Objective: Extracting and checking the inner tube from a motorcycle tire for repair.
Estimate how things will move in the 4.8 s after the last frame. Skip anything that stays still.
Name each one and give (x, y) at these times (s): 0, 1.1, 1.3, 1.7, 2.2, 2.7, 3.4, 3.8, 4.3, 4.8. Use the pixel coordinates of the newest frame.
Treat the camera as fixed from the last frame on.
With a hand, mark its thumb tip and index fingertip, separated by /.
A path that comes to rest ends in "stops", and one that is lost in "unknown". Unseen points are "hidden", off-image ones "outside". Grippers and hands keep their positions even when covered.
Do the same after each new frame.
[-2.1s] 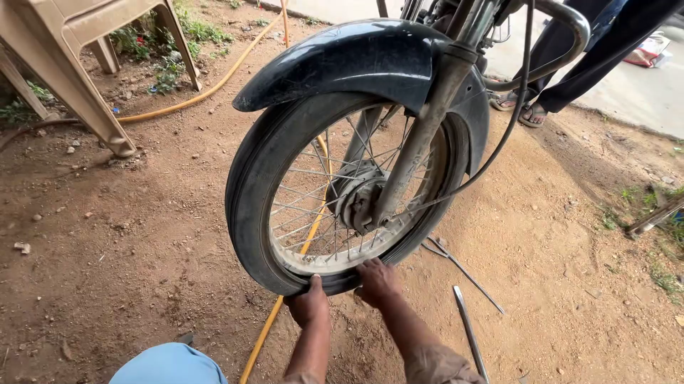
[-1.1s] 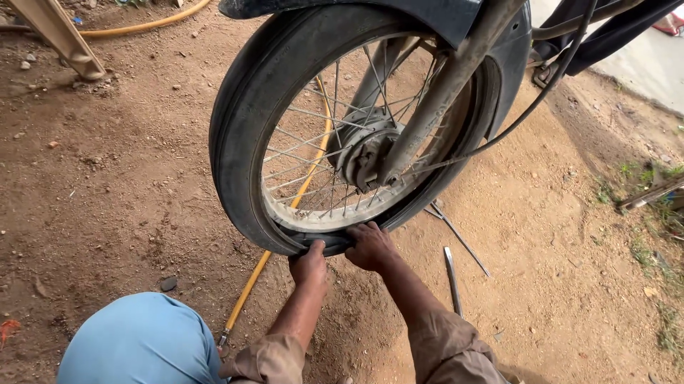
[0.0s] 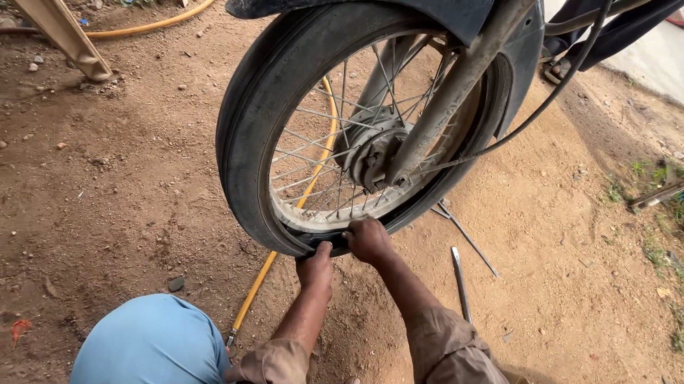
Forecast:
left hand: (326, 243)/(313, 239) (326, 243)/(311, 240) (326, 242)/(308, 240) (327, 244)/(314, 240) (324, 241)/(313, 237) (328, 241)/(314, 238) (329, 239)/(320, 236) (326, 240)/(312, 235) (321, 244)/(300, 241) (296, 223)/(241, 225)
right hand: (345, 235)/(352, 237) (341, 235)/(347, 236) (341, 228)/(345, 235) (341, 227)/(346, 230) (340, 222)/(345, 230) (342, 226)/(348, 230) (349, 224)/(359, 228) (359, 236)/(360, 232) (362, 247)/(371, 236) (302, 253)/(305, 237)

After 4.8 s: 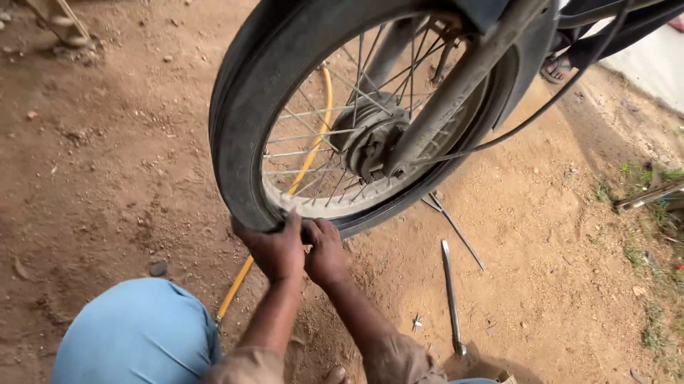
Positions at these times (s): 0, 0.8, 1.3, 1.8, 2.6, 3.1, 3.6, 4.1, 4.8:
spoked motorcycle wheel with black tire: (361, 130) (362, 125) (361, 129) (362, 128) (363, 126) (363, 123) (370, 119) (367, 132) (359, 143)
black rubber inner tube: hidden hidden hidden hidden hidden hidden (314, 212) (312, 224) (345, 237)
left hand: (293, 211)/(233, 211) (300, 213)/(265, 226) (301, 227)/(269, 218) (301, 229)/(264, 220) (296, 210)/(247, 217) (293, 92)/(231, 28) (292, 86)/(225, 38) (288, 103)/(222, 55) (287, 104)/(221, 55)
right hand: (296, 241)/(300, 225) (308, 249)/(314, 221) (324, 238)/(321, 225) (306, 235)/(302, 227) (312, 221)/(314, 223) (311, 213)/(313, 224) (322, 204)/(324, 205) (317, 217)/(323, 225) (340, 266)/(342, 275)

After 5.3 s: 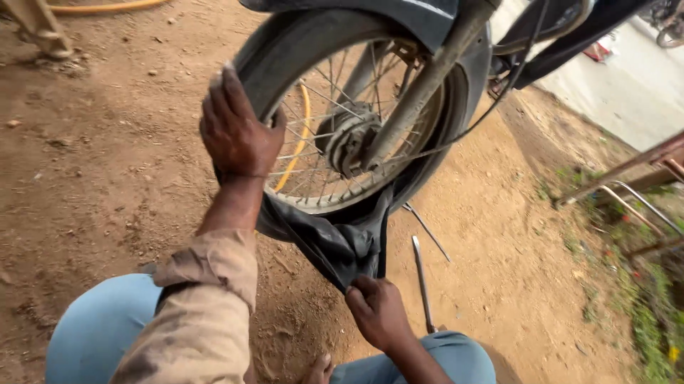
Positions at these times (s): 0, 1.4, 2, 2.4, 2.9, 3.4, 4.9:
spoked motorcycle wheel with black tire: (342, 134) (348, 119) (340, 129) (342, 130) (337, 132) (344, 129) (346, 132)
black rubber inner tube: (347, 247) (314, 220) (348, 274) (304, 262) (290, 252) (256, 232) (272, 244)
left hand: (272, 97)/(217, 60) (284, 108)/(226, 101) (276, 103)/(220, 98) (247, 166)/(218, 158) (237, 212)/(254, 194) (274, 94)/(237, 109) (240, 182)/(238, 169)
right hand: (351, 286)/(358, 299) (345, 210)/(341, 203) (365, 328)/(387, 322) (317, 297)/(332, 271) (393, 205)/(379, 170) (315, 232)/(325, 205) (314, 290)/(320, 266)

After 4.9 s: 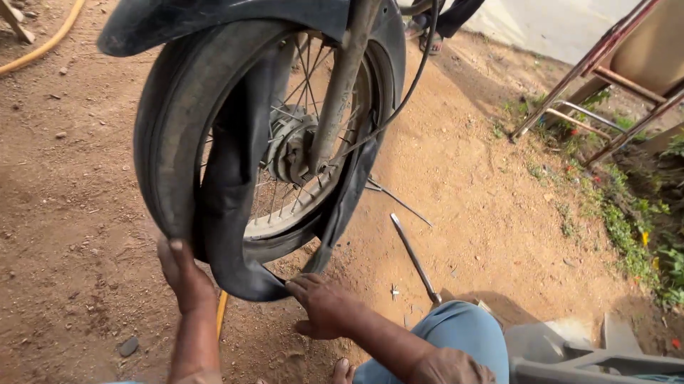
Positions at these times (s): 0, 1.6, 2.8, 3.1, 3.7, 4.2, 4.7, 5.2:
spoked motorcycle wheel with black tire: (278, 144) (256, 150) (259, 155) (258, 150) (255, 146) (266, 146) (269, 141) (248, 126)
black rubber inner tube: (246, 277) (192, 268) (215, 225) (199, 239) (227, 241) (222, 231) (220, 220) (215, 192)
right hand: (301, 317)/(299, 289) (339, 165)/(351, 174) (340, 162)/(357, 165) (340, 166)/(354, 169) (276, 109)/(308, 64) (251, 88)/(286, 29) (266, 79)/(306, 32) (349, 173)/(350, 181)

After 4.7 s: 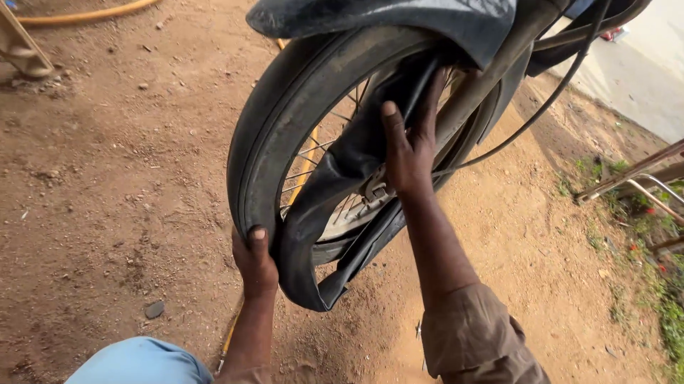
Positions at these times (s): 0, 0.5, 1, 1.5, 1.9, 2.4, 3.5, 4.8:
spoked motorcycle wheel with black tire: (358, 160) (357, 147) (350, 161) (345, 164) (340, 160) (344, 155) stops
black rubber inner tube: (301, 229) (310, 204) (309, 231) (311, 237) (303, 233) (292, 229) (290, 229) (323, 256)
left hand: (258, 231)/(246, 211) (307, 149)/(229, 121) (275, 203)/(226, 193) (268, 221)/(222, 200) (238, 235)/(235, 213) (245, 186)/(235, 199) (243, 196)/(230, 204) (275, 225)/(221, 219)
right hand: (389, 106)/(441, 71) (409, 203)/(405, 210) (404, 195)/(408, 194) (337, 149)/(387, 98) (340, 130)/(383, 78) (369, 108)/(421, 64) (381, 189)/(393, 171) (398, 201)/(415, 174)

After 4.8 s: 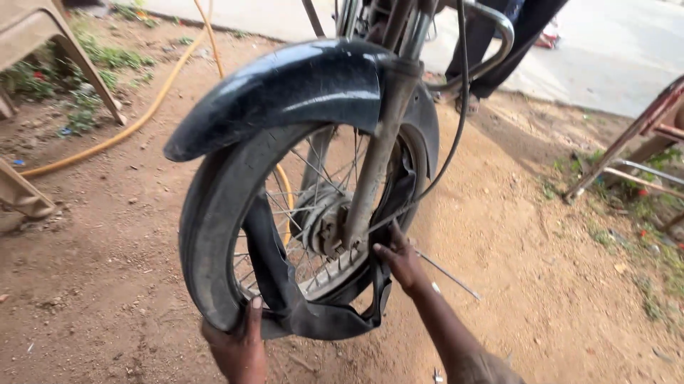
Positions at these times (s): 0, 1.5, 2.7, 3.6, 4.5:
black rubber inner tube: (315, 318) (331, 305) (325, 303) (320, 311) (337, 316)
left hand: (254, 299)/(206, 303) (240, 239)/(181, 230) (242, 262)/(186, 249) (255, 189)/(202, 150) (263, 198)/(201, 154)
right hand: (376, 248)/(390, 218) (389, 176)/(387, 156) (351, 233)/(355, 222) (354, 266)/(364, 262) (368, 268)/(354, 270)

